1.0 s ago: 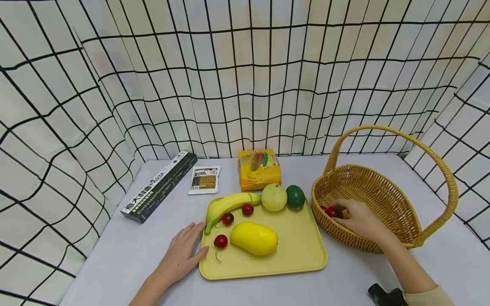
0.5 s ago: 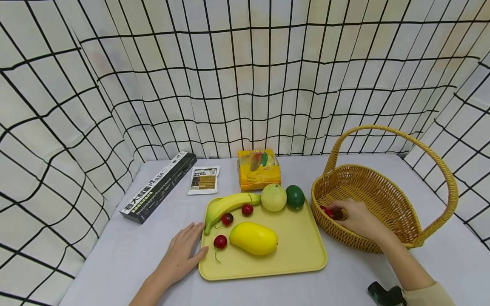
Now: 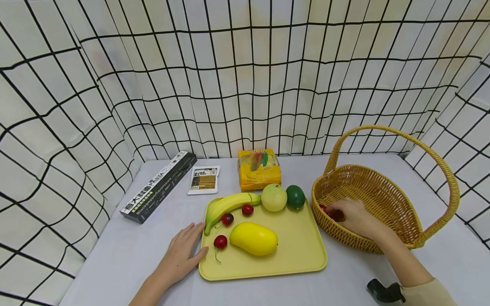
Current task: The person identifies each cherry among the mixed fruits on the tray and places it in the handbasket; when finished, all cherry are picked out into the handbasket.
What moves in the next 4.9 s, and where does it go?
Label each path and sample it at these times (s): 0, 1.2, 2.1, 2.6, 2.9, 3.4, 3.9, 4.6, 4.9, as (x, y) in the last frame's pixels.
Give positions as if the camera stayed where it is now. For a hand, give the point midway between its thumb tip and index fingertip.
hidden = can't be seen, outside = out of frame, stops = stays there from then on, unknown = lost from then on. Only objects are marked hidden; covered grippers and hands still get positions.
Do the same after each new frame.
right hand: (319, 217) (319, 213) (311, 200) (296, 196) (283, 198) (263, 202) (253, 204) (239, 210) (236, 212)

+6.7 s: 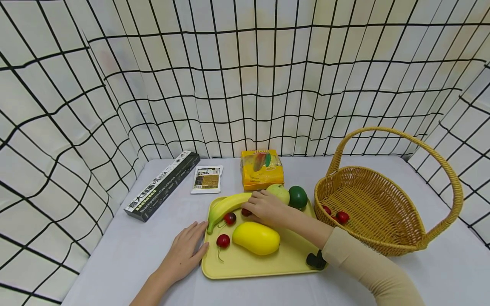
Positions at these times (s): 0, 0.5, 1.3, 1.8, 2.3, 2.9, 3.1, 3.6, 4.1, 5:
dark red cherry: (247, 212) (246, 206) (263, 194) (294, 187) (317, 188) (331, 194) (332, 196) (333, 204) stops
right hand: (235, 213) (236, 207) (252, 193) (282, 188) (305, 189) (319, 195) (320, 197) (322, 204) stops

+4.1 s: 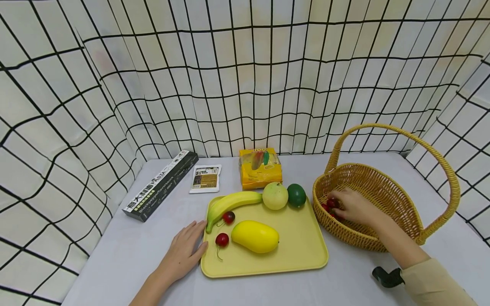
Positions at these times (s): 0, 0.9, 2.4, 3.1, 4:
right hand: (320, 204) (319, 203) (300, 193) (269, 205) (223, 239)

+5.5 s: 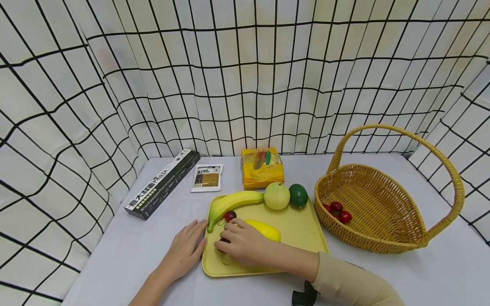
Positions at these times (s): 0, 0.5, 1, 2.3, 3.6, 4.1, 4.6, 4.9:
dark red cherry: (224, 242) (223, 243) (223, 245) (225, 249) (288, 205) (319, 201) (340, 202) (349, 206)
right hand: (211, 246) (211, 248) (213, 250) (213, 250) (276, 207) (306, 203) (327, 203) (335, 206)

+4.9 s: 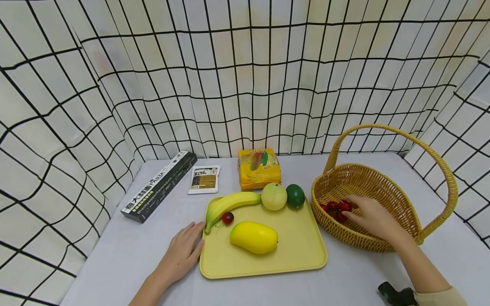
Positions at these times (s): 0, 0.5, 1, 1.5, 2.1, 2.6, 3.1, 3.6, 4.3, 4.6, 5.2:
dark red cherry: (345, 206) (352, 210) (353, 214) (354, 215) (356, 217) (356, 220) stops
right hand: (332, 206) (338, 209) (339, 214) (339, 216) (338, 217) (338, 216) (336, 209) (326, 202) (300, 202) (285, 205) (259, 207)

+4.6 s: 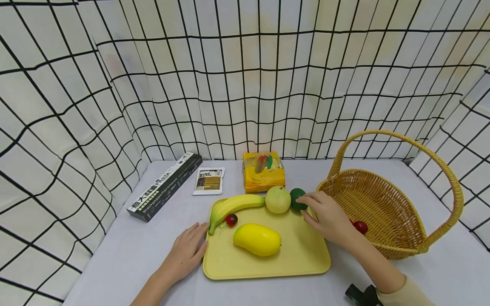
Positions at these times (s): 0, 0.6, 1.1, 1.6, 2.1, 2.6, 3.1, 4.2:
dark red cherry: (231, 220) (231, 220) (231, 220) (231, 220) (230, 220) (230, 222) (229, 224) (225, 233)
right hand: (289, 208) (264, 209) (245, 212) (227, 216) (219, 220) (218, 223) (217, 225) (214, 234)

